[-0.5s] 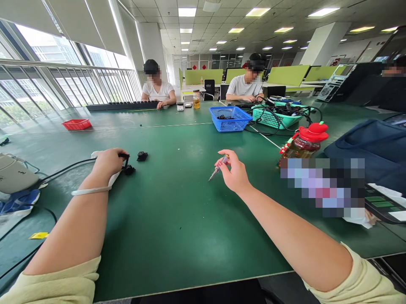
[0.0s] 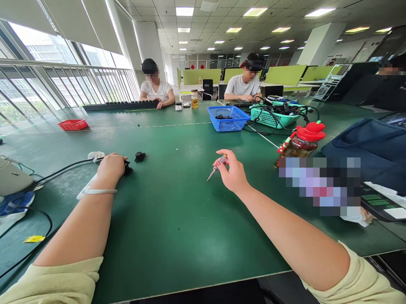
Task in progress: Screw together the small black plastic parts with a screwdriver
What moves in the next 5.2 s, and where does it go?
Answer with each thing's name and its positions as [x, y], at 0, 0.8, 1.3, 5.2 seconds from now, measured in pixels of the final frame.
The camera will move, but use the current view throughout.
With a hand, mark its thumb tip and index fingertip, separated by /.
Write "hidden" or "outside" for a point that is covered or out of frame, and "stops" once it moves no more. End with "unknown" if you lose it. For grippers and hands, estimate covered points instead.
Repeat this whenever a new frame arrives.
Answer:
left hand: [120, 164]/[126, 159] [129, 165]/[127, 164] [133, 170]/[132, 170] [137, 166]/[130, 165]

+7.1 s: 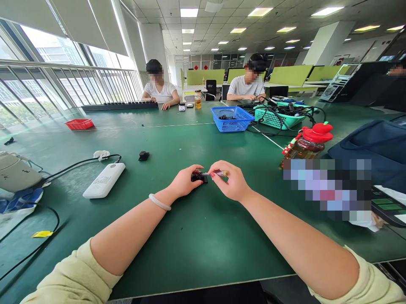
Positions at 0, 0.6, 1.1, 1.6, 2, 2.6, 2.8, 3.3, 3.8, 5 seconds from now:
small clear-handled screwdriver: [215, 173] [203, 193] [208, 185] [199, 191] [216, 172] [202, 192] [211, 182] [214, 173] [203, 188] [216, 177]
right hand: [214, 173]/[211, 176] [203, 198]/[198, 199] [210, 191]/[207, 193] [190, 198]/[199, 199] [213, 169]/[210, 178] [202, 199]/[202, 200] [206, 184]/[208, 190] [211, 171]/[214, 179] [201, 189]/[203, 194] [213, 174]/[216, 178]

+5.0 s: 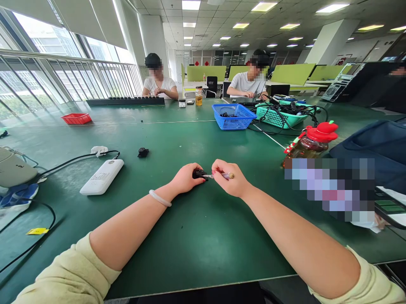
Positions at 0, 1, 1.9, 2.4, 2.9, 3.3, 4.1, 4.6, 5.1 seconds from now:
small clear-handled screwdriver: [218, 176] [215, 179] [224, 157] [215, 164] [211, 163] [218, 161] [213, 163] [227, 156] [216, 160]
left hand: [204, 180]/[202, 173] [203, 180]/[202, 173] [204, 180]/[202, 160] [203, 182]/[202, 159] [204, 182]/[203, 160] [204, 182]/[204, 161] [203, 178]/[205, 161] [197, 167]/[201, 159] [196, 167]/[195, 167]
right hand: [214, 173]/[218, 177] [211, 178]/[212, 183] [220, 156]/[223, 156] [211, 162]/[214, 166] [212, 159]/[210, 150] [223, 154]/[221, 145] [213, 161]/[209, 151] [228, 151]/[232, 147] [214, 160]/[221, 158]

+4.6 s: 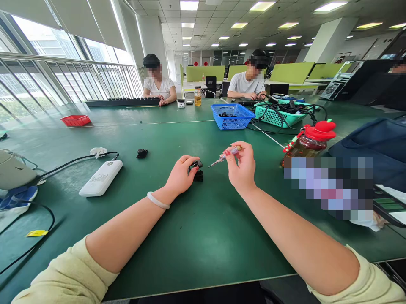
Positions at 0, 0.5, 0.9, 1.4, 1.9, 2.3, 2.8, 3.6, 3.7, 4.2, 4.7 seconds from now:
small clear-handled screwdriver: [225, 156] [214, 160] [212, 163] [218, 165] stops
black plastic housing: [197, 175] [196, 173] [196, 174] [180, 169] [143, 161] [139, 160] [134, 160] [134, 164] stops
small black plastic insert: [195, 165] [196, 163] hidden hidden hidden hidden [132, 152] [122, 154] [123, 154] [129, 157] [130, 155]
left hand: [195, 168]/[199, 160] [194, 168]/[194, 167] [203, 174]/[201, 161] [180, 170]/[186, 166] [142, 164]/[147, 158] [143, 161]/[140, 158] [131, 153]/[134, 150] [127, 154]/[127, 149] [128, 155]/[128, 149] [128, 158]/[132, 152] [129, 154]/[130, 150]
right hand: [226, 152]/[230, 147] [212, 160]/[219, 158] [211, 161]/[215, 161] [221, 159]/[224, 158] stops

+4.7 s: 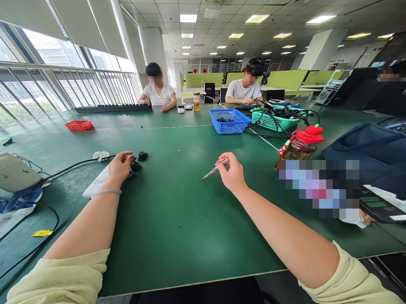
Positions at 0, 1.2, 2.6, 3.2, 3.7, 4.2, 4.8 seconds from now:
left hand: [132, 157]/[133, 154] [139, 158]/[139, 160] [139, 159]/[137, 161] [140, 159]/[136, 161] [144, 171]/[131, 172] unknown

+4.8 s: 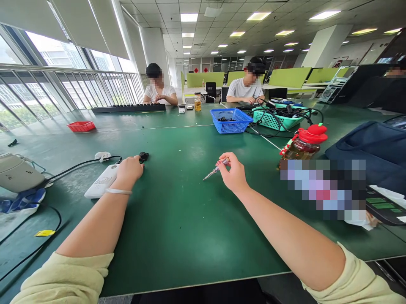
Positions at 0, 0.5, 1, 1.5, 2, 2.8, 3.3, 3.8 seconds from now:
small clear-handled screwdriver: [216, 169] [216, 170] [216, 170] [216, 170] [216, 169] [219, 164] [213, 170] [202, 191]
black plastic housing: [141, 163] [141, 163] hidden hidden hidden [201, 178] stops
left hand: [142, 164]/[138, 160] [144, 164]/[139, 162] [143, 163]/[138, 162] [144, 164]/[137, 162] [145, 165]/[137, 160] [200, 180]/[205, 167] [203, 180]/[206, 174] [201, 180]/[205, 173]
right hand: [219, 162]/[220, 161] [219, 162]/[219, 161] [218, 162]/[220, 160] [219, 163]/[219, 161] [219, 163]/[219, 161] [223, 161]/[223, 156] [213, 169]/[209, 169] [205, 198]/[200, 207]

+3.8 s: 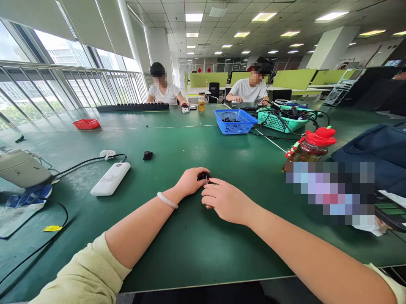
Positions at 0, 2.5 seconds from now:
small clear-handled screwdriver: [207, 192] [225, 195]

